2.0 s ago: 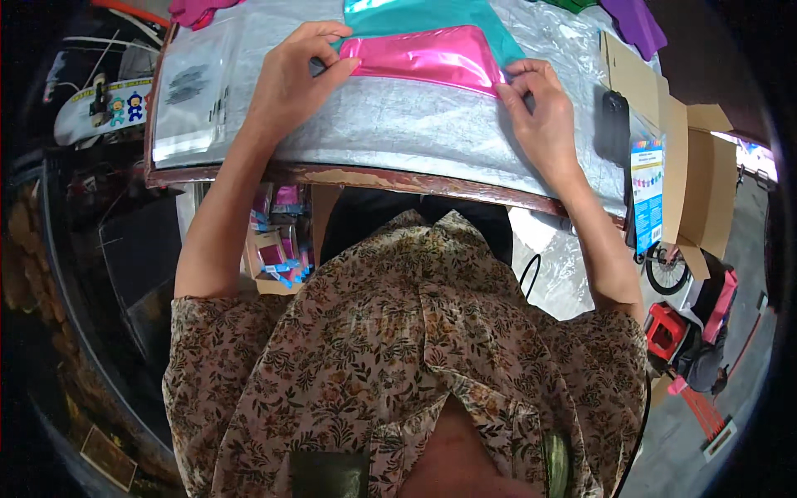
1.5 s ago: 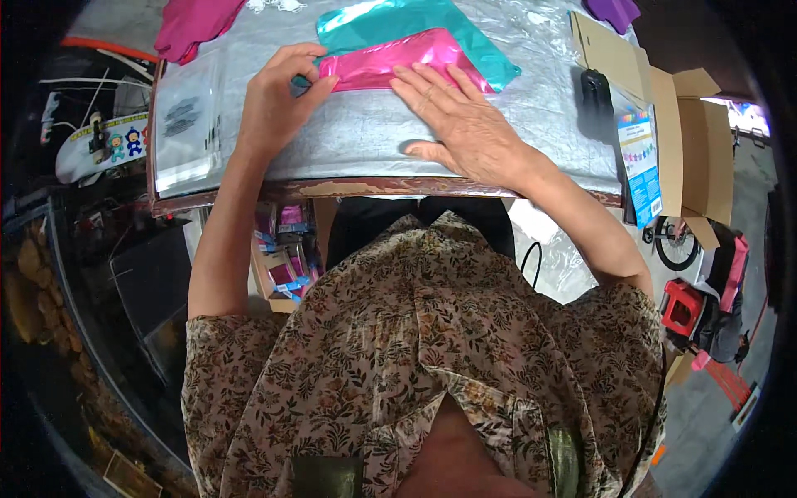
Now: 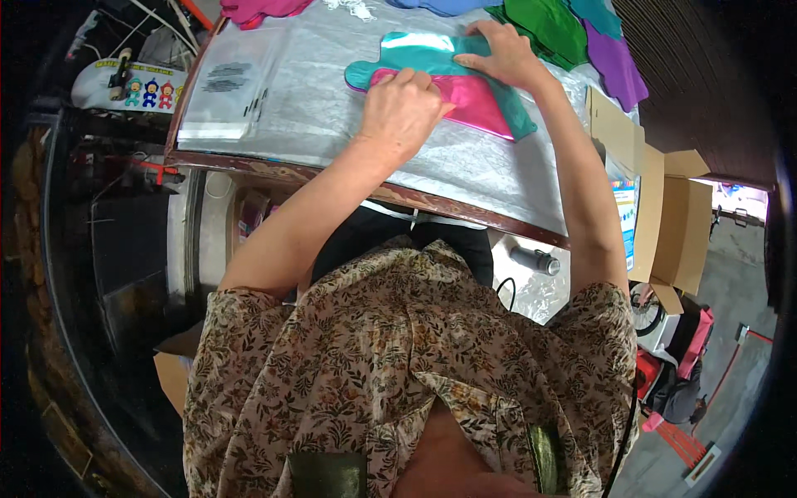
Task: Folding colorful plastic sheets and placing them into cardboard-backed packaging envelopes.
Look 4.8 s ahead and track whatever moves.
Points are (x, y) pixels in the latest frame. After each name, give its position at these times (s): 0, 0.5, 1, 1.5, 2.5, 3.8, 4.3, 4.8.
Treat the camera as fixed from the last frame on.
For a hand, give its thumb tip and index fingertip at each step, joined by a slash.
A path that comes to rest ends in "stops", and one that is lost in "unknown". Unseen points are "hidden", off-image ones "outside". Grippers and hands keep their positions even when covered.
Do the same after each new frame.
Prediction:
pink and teal foil sheet bundle: (453, 85) (452, 84) (441, 96) (445, 92) (465, 93) (469, 111) (470, 114) (464, 108)
left hand: (448, 108)/(425, 97) (442, 110)/(422, 97) (424, 103)/(420, 86) (419, 80)/(428, 60) (461, 48)/(465, 20) (436, 141)/(451, 133) (440, 132)/(445, 124) (442, 132)/(440, 125)
right hand: (461, 58)/(470, 29) (489, 57)/(493, 51) (477, 106)/(474, 100) (463, 127)/(458, 117) (456, 137)/(454, 127) (480, 46)/(503, 62) (478, 139)/(520, 141) (485, 127)/(485, 106)

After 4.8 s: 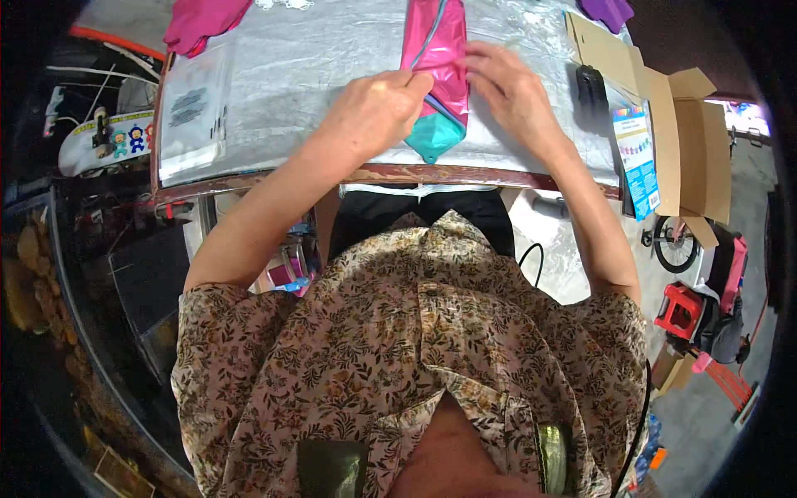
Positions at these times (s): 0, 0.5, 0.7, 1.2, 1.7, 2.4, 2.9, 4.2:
pink and teal foil sheet bundle: (438, 67) (430, 76) (430, 79) (430, 74) (428, 59) (417, 31) (419, 30) (416, 40)
left hand: (421, 98)/(417, 91) (394, 78)/(402, 70) (386, 81)/(414, 71) (391, 85)/(407, 76) (403, 81)/(402, 67) (402, 61)/(373, 38) (407, 30)/(372, 32) (445, 63)/(436, 33)
right hand: (467, 82)/(462, 60) (465, 81)/(450, 65) (464, 85)/(450, 69) (474, 79)/(454, 65) (460, 73)/(455, 63) (452, 56)/(459, 60) (447, 50)/(453, 52) (461, 33)/(452, 29)

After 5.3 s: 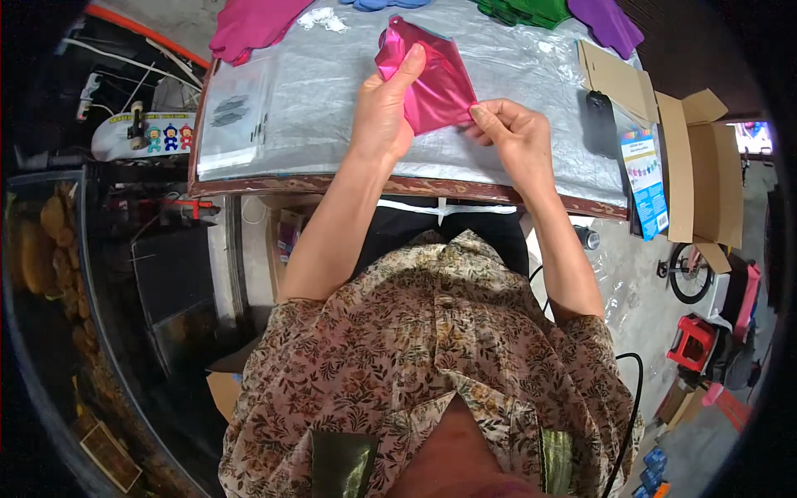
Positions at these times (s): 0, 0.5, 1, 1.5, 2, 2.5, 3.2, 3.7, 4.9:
pink and teal foil sheet bundle: (431, 85) (459, 74) (477, 94) (472, 100) (457, 110) (451, 101) (454, 102) (450, 103) (446, 101)
left hand: (417, 54)/(422, 49) (454, 94)/(454, 85) (455, 105)/(458, 82) (431, 115)/(445, 97) (438, 144)/(434, 138) (437, 141)/(421, 135) (442, 128)/(424, 127) (438, 125)/(420, 126) (423, 133)/(411, 128)
right hand: (474, 105)/(471, 107) (495, 67)/(491, 64) (521, 87)/(517, 79) (514, 105)/(510, 92) (498, 133)/(493, 125) (492, 129)/(495, 127) (491, 130)/(497, 131) (487, 127)/(500, 127) (488, 141)/(463, 124)

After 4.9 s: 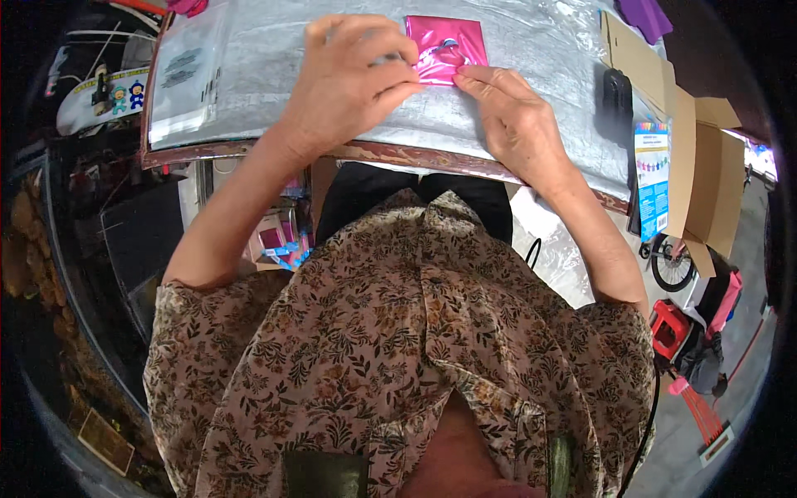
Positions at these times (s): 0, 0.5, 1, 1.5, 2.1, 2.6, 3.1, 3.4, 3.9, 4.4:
pink and teal foil sheet bundle: (446, 50) (449, 38) (459, 39) (467, 49) (480, 75) (560, 67) (684, 196) (672, 179) (628, 130) (455, 39)
cardboard backing card with blue flap: (631, 55) (631, 55) (631, 55) (631, 55) (631, 55) (631, 55) (620, 64) (628, 64) (606, 16) (464, 45)
left hand: (414, 83)/(401, 76) (414, 58)/(415, 49) outside (419, 6)/(445, 18) (465, 20)/(455, 27) (555, 87)/(548, 51) (590, 54)/(586, 16) (601, 39)/(608, 11) outside (398, 1)/outside
right hand: (488, 100)/(462, 78) (480, 69)/(473, 51) (504, 21)/(499, 15) (512, 25)/(498, 31) (491, 52)/(487, 54) (590, 82)/(578, 79) (693, 223)/(694, 205) (683, 205)/(684, 190) (656, 156)/(648, 143) (478, 41)/(480, 40)

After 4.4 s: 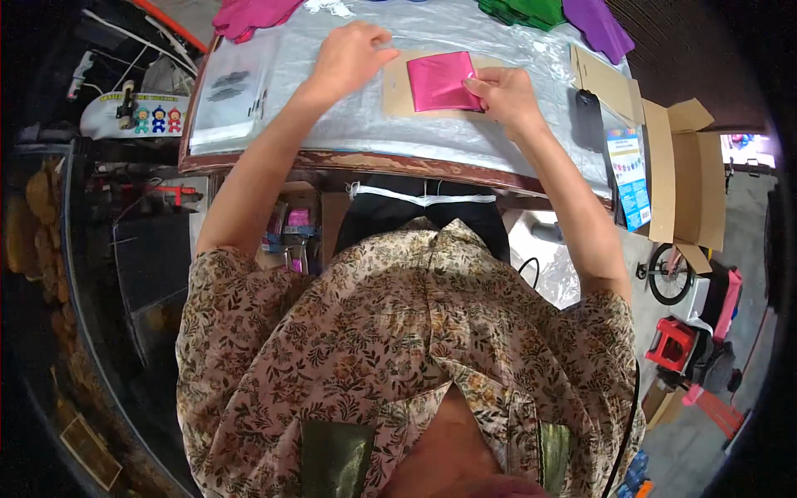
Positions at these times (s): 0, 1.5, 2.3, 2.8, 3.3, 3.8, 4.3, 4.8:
pink and teal foil sheet bundle: (442, 82) (455, 93) (453, 102) (448, 93) (459, 89) (461, 83) (473, 80) (495, 99)
cardboard backing card with blue flap: (438, 85) (438, 85) (448, 84) (432, 83) (433, 84) (431, 78) (439, 87) (462, 97)
small white ribbon bundle: hidden hidden hidden hidden hidden (343, 13) (436, 67) hidden
left hand: (394, 51)/(383, 35) (452, 117)/(465, 78) (462, 119)/(472, 81) (435, 116)/(435, 58) (455, 119)/(444, 53) (346, 13)/(339, 4) (426, 70)/(425, 53) (436, 89)/(411, 11)
right hand: (461, 82)/(463, 82) (519, 110)/(515, 78) (483, 111)/(480, 73) (482, 112)/(473, 75) (492, 86)/(492, 77) (489, 86)/(489, 90) (500, 91)/(489, 84) (521, 112)/(512, 101)

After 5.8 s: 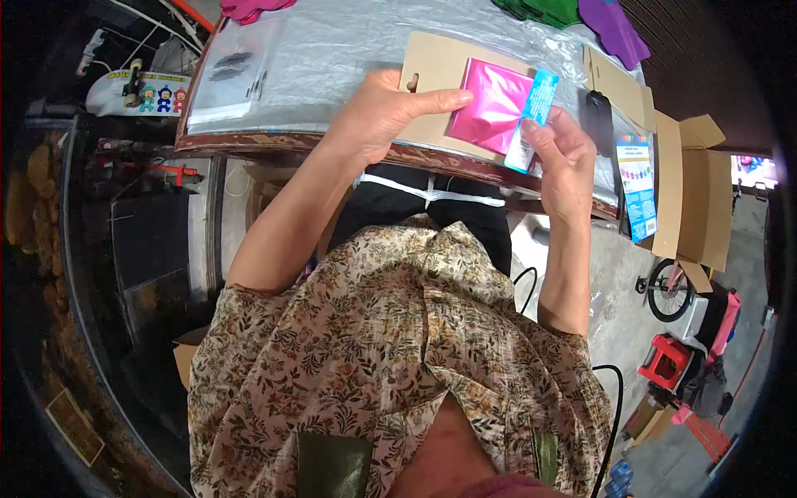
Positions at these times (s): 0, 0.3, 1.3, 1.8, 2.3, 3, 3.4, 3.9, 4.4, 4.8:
pink and teal foil sheet bundle: (491, 107) (477, 106) (486, 101) (531, 106) (562, 102) (478, 34) (486, 40) (491, 42) (482, 32) (524, 1)
cardboard backing card with blue flap: (468, 97) (453, 99) (456, 93) (501, 95) (535, 85) (453, 27) (461, 39) (464, 39) (457, 29) (505, 2)
clear plastic packaging bag: (230, 72) (230, 72) (233, 76) (250, 67) (376, 101) (288, 69) (218, 64) (238, 79) (229, 81) (223, 75)
left hand: (468, 100)/(461, 90) (453, 98)/(450, 89) (229, 87)/(228, 85) outside (443, 62)/(445, 49) (297, 73)/(273, 60) (211, 29)/(220, 31) (269, 50)/(269, 35) (259, 81)/(229, 56) (356, 59)/(361, 20)
right hand: (526, 123)/(522, 111) (512, 128)/(506, 112) (517, 118)/(509, 102) (557, 129)/(550, 112) (580, 136)/(575, 118) (500, 54)/(490, 48) (515, 57)/(502, 50) (519, 64)/(507, 57) (513, 49)/(498, 43) (549, 26)/(534, 16)

